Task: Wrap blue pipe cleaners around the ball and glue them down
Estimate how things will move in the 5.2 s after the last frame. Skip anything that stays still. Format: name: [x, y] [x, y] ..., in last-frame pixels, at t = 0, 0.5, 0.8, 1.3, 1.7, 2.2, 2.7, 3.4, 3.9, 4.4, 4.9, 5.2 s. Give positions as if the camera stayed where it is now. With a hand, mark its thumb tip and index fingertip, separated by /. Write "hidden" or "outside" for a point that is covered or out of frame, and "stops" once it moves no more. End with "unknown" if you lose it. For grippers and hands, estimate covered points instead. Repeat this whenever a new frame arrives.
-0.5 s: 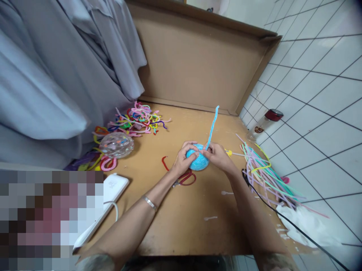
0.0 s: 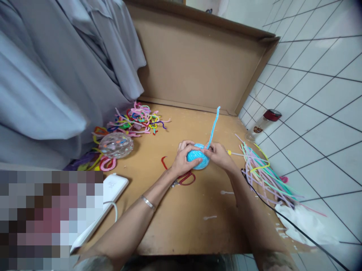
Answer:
blue pipe cleaner: [214, 126] [216, 127] [216, 128] [221, 133] [213, 132] [204, 130] [201, 132] [206, 132] [206, 132] [207, 132] [214, 133] [222, 130]
left hand: [200, 160]/[199, 151] [194, 149]/[198, 149] [195, 151]/[196, 149] [195, 151]/[196, 150] [195, 152]/[196, 150] [196, 152]/[197, 150] [197, 153]/[195, 151] [195, 150]/[197, 149] [196, 153]/[195, 150] [197, 154]/[197, 151] [202, 161]/[198, 150] [203, 162]/[200, 151]

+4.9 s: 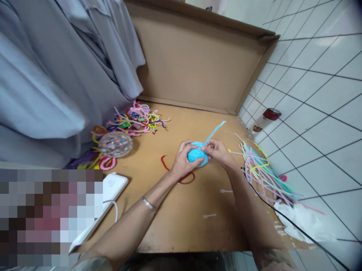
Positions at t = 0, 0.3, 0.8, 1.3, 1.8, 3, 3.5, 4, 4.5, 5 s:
blue pipe cleaner: [214, 132] [221, 129] [208, 119] [205, 119] [204, 117] [219, 129] [219, 130] [222, 132] stops
yellow hot glue gun: [229, 151] [229, 151] [229, 151] [219, 150] [223, 140] [211, 134] stops
left hand: [202, 160]/[197, 149] [203, 161]/[199, 150] [203, 160]/[200, 149] [195, 150]/[189, 143] [194, 152]/[189, 143] [196, 156]/[193, 146] stops
right hand: [199, 149]/[205, 150] [198, 150]/[202, 149] [194, 148]/[196, 149] [215, 149]/[224, 152] [224, 146]/[229, 144] [216, 140]/[216, 135] [217, 140]/[217, 136] stops

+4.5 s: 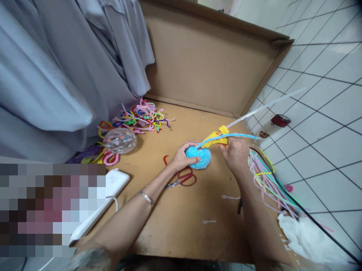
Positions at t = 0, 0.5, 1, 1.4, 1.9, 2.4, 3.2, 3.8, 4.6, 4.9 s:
yellow hot glue gun: [218, 137] [218, 137] [218, 137] [218, 137] [219, 137] [219, 137] [220, 137] [223, 136] [219, 151] [216, 151]
right hand: [223, 144]/[223, 141] [224, 144]/[223, 141] [224, 144]/[223, 142] [224, 145]/[223, 143] [224, 145]/[223, 143] [224, 145]/[223, 143] [225, 145]/[225, 143] [225, 144]/[226, 144] [219, 153]/[227, 153] [208, 151]/[213, 147]

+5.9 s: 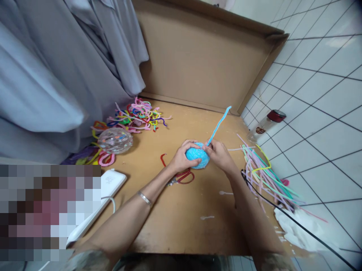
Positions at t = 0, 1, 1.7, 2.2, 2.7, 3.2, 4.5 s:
blue pipe cleaner: [219, 124] [212, 126] [215, 125] [212, 128] [208, 127] [207, 125] [211, 127]
left hand: [200, 161]/[199, 150] [194, 153]/[197, 151] [195, 151]/[196, 149] [195, 151]/[195, 150] [195, 151]/[195, 150] [194, 151]/[196, 149] [201, 159]/[199, 150]

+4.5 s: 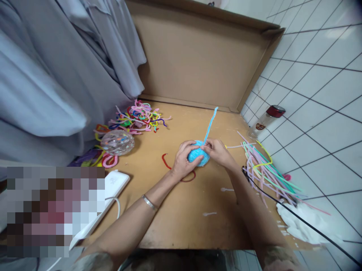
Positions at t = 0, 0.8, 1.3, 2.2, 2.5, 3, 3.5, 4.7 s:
ball wrapped in blue pipe cleaners: [199, 154] [199, 153] [196, 151] [192, 150] [193, 152] stops
blue pipe cleaner: [210, 125] [217, 120] [218, 130] [210, 124] [215, 129] [218, 131] [220, 132] [222, 133]
yellow hot glue gun: hidden hidden hidden [223, 132] [216, 134] [213, 133] stops
left hand: [201, 157]/[199, 148] [202, 160]/[198, 145] [201, 156]/[193, 143] [194, 155]/[188, 141] [194, 158]/[190, 142] [196, 159]/[193, 143] stops
right hand: [201, 147]/[206, 150] [203, 143]/[204, 148] [208, 140]/[207, 145] [223, 139]/[227, 135] [218, 139]/[221, 134] [216, 139]/[219, 136] [218, 139]/[220, 136] [221, 139]/[220, 133]

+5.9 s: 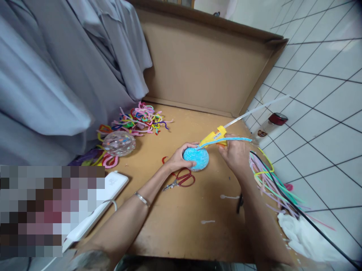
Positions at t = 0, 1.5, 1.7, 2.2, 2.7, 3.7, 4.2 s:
blue pipe cleaner: [225, 139] [228, 146] [228, 146] [227, 136] [224, 132] [217, 131] [215, 131]
yellow hot glue gun: [215, 138] [216, 151] [216, 152] hidden hidden hidden hidden
left hand: [197, 166]/[197, 149] [197, 167]/[198, 150] [197, 167]/[198, 150] [198, 167]/[199, 150] [198, 168]/[199, 151] [196, 154]/[198, 153] [197, 156]/[197, 152]
right hand: [222, 145]/[222, 141] [217, 154]/[222, 154] [216, 155]/[223, 155] [204, 148]/[203, 151] [203, 149]/[205, 153] [202, 155]/[203, 159] [201, 155]/[205, 159]

